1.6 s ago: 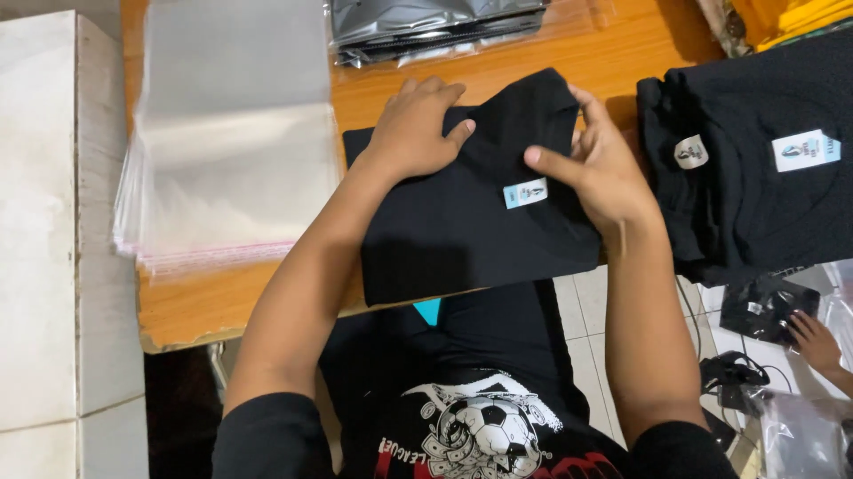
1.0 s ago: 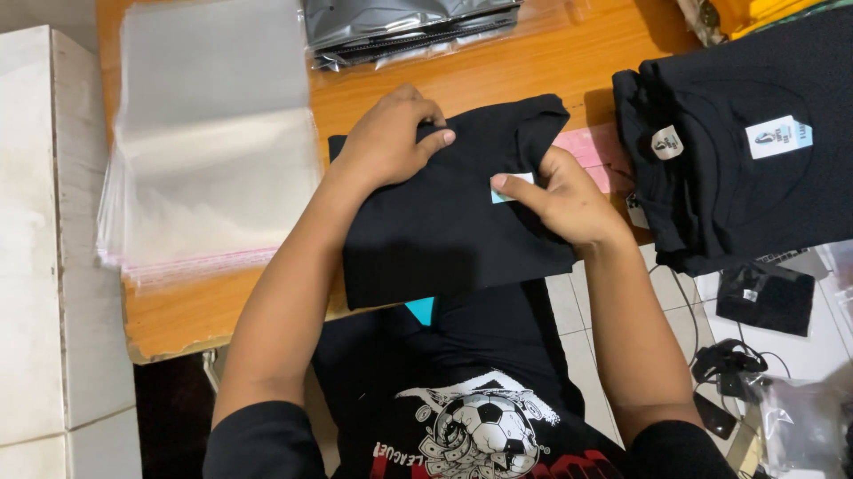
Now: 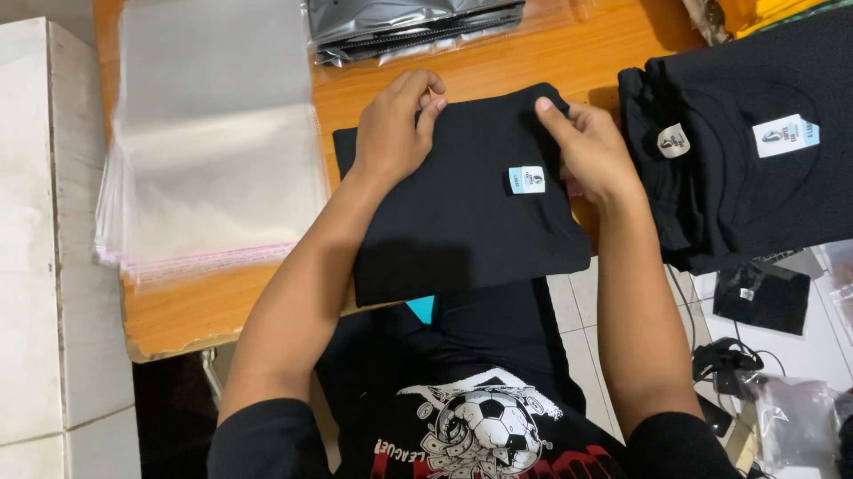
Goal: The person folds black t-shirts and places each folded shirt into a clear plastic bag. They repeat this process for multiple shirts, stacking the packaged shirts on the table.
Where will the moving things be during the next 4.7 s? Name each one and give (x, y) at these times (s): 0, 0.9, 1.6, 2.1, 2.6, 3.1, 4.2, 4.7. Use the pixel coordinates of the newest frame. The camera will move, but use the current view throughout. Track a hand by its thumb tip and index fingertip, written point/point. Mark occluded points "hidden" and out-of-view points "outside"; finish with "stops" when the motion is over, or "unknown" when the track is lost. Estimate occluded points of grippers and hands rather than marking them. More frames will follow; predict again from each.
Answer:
folded black t-shirt: (464, 200) (457, 192) (456, 200) (459, 202) (457, 205) (447, 187) stops
left hand: (437, 102)/(439, 96) (444, 265)/(443, 221) (401, 260)/(398, 245) (410, 286)/(378, 155) (377, 268)/(342, 290) (332, 132)/(336, 103) (402, 188)/(378, 156) (420, 189)/(378, 113)
right hand: (542, 104)/(533, 126) (576, 229)/(577, 204) (553, 220)/(560, 197) (469, 251)/(476, 129) (490, 124)/(495, 85) (540, 203)/(558, 196) (491, 154)/(486, 138) (460, 159)/(458, 96)

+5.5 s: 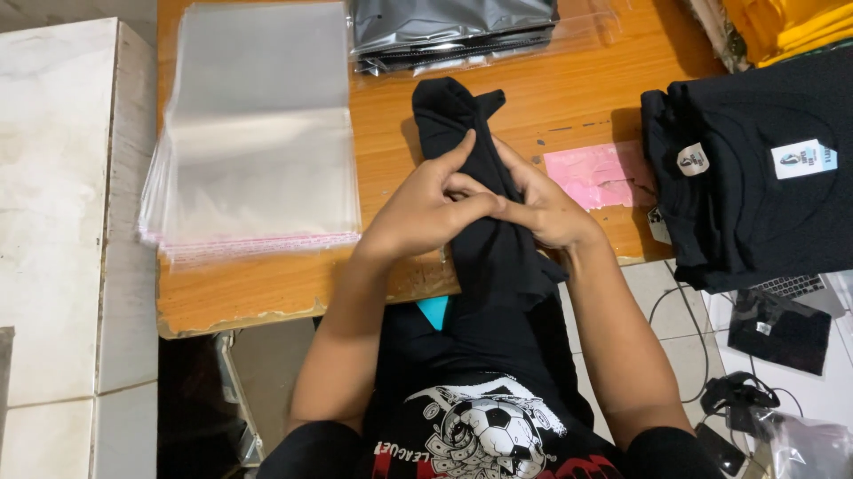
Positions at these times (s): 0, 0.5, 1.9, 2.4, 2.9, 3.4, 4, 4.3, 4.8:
folded black t-shirt: (480, 197) (496, 218) (575, 239) (570, 236) (567, 233) (566, 233) (501, 321) (490, 324) (466, 321)
clear plastic bag: (261, 126) (261, 126) (260, 133) (291, 169) (289, 166) (304, 182) (355, 192) (387, 205) (416, 205)
clear plastic bag: hidden hidden hidden (325, 182) (324, 182) (302, 197) stops
left hand: (497, 201)/(472, 131) (465, 146)/(445, 110) (249, 248)/(258, 242) (282, 216)/(284, 211) (275, 193)/(297, 202) (337, 226)/(339, 206) (399, 235)/(416, 223) (411, 229)/(414, 207) (442, 250)/(441, 221)
right hand: (486, 200)/(477, 124) (516, 228)/(501, 158) (580, 176)/(561, 171) (576, 176)/(566, 163) (583, 178)/(577, 163) (582, 178)/(576, 162) (485, 267)/(471, 241) (462, 267)/(444, 235) (445, 248)/(430, 225)

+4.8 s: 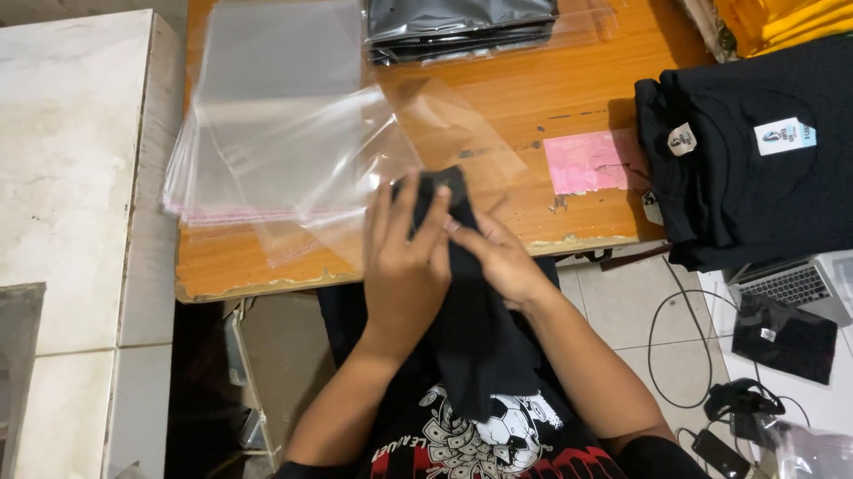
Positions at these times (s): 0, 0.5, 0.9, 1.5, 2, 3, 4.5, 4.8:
folded black t-shirt: (469, 293) (461, 276) (465, 252) (498, 196) (511, 199) (456, 208) (449, 213) (450, 212)
clear plastic bag: (424, 180) (448, 156) (456, 179) (507, 179) (520, 195) (462, 204) (449, 213) (450, 212)
left hand: (448, 217)/(447, 189) (412, 204)/(304, 202) (458, 249)/(359, 182) (512, 335)/(439, 226) (423, 208)/(414, 190) (329, 144)/(387, 125) (335, 140)/(380, 124) (334, 148)/(372, 120)
right hand: (450, 223)/(437, 203) (468, 211)/(459, 187) (471, 194)/(464, 172) (515, 144)/(506, 119) (521, 127)/(504, 105) (429, 177)/(455, 118) (383, 211)/(371, 157) (399, 248)/(425, 180)

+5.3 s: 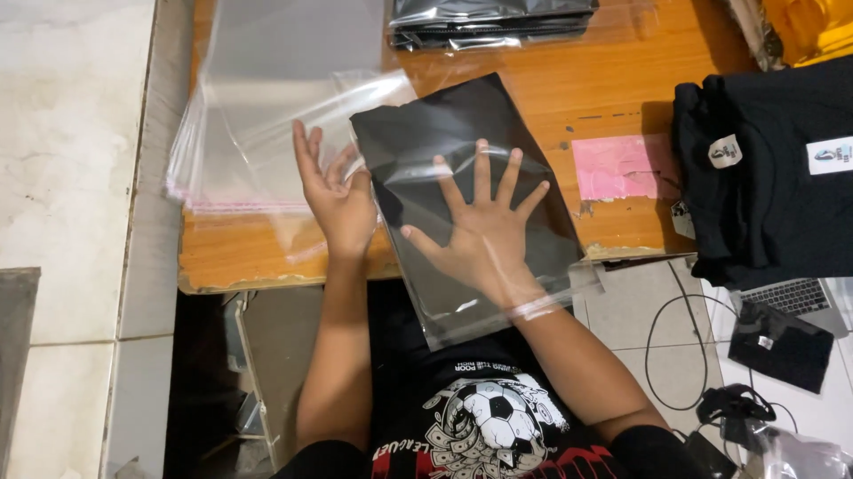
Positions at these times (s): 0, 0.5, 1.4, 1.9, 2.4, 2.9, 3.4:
left hand: (361, 176)/(288, 125) (349, 164)/(309, 129) (352, 162)/(325, 133) (354, 159)/(330, 132) (354, 164)/(343, 134) (390, 295)/(405, 298) (364, 291)/(373, 289)
right hand: (404, 235)/(442, 168) (387, 240)/(431, 162) (425, 291)/(499, 193) (423, 301)/(490, 196) (584, 311)/(590, 332) (579, 255)/(569, 255) (568, 273)/(568, 274)

